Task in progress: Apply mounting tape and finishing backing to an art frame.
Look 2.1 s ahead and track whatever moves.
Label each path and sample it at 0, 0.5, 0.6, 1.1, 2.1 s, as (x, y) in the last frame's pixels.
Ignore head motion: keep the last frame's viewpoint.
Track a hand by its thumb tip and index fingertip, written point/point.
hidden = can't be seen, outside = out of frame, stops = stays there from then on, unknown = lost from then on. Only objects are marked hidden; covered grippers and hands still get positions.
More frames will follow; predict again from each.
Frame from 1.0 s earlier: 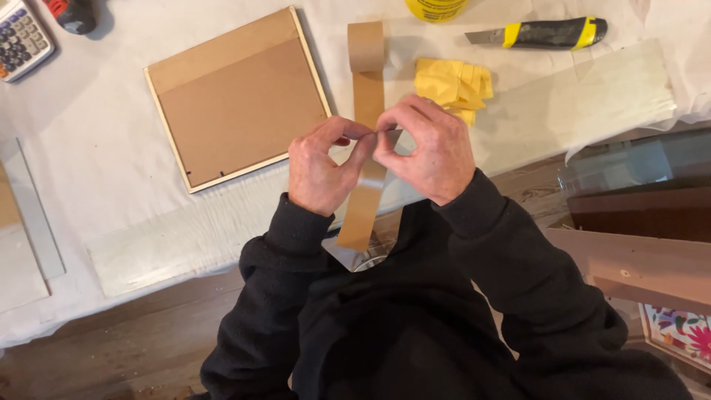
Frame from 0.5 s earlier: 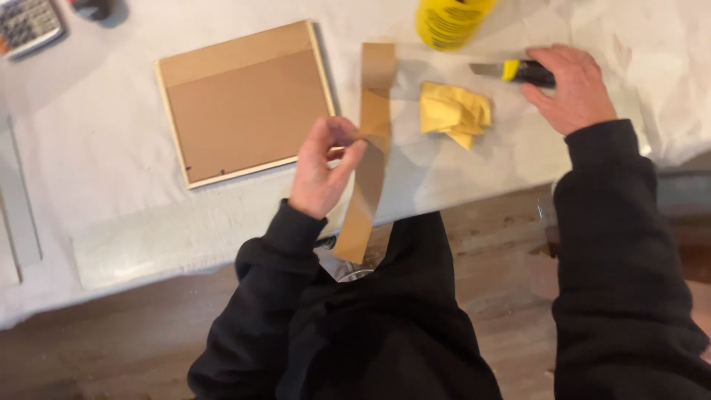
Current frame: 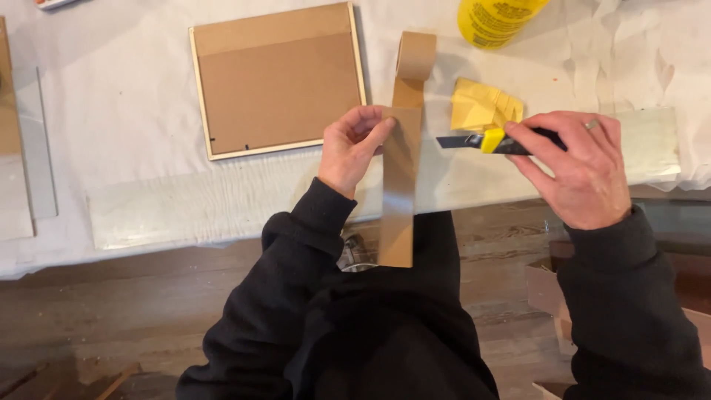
yellow and black utility knife: (513, 141) (480, 137) (474, 130) (480, 116) (480, 114)
left hand: (389, 121)/(387, 114) (394, 120)/(395, 114) (395, 122)/(397, 117) (412, 134)/(411, 120) (409, 137)/(405, 118)
right hand: (516, 156)/(518, 126) (480, 154)/(472, 127) (478, 145)/(469, 117) (479, 136)/(476, 104) (486, 136)/(481, 102)

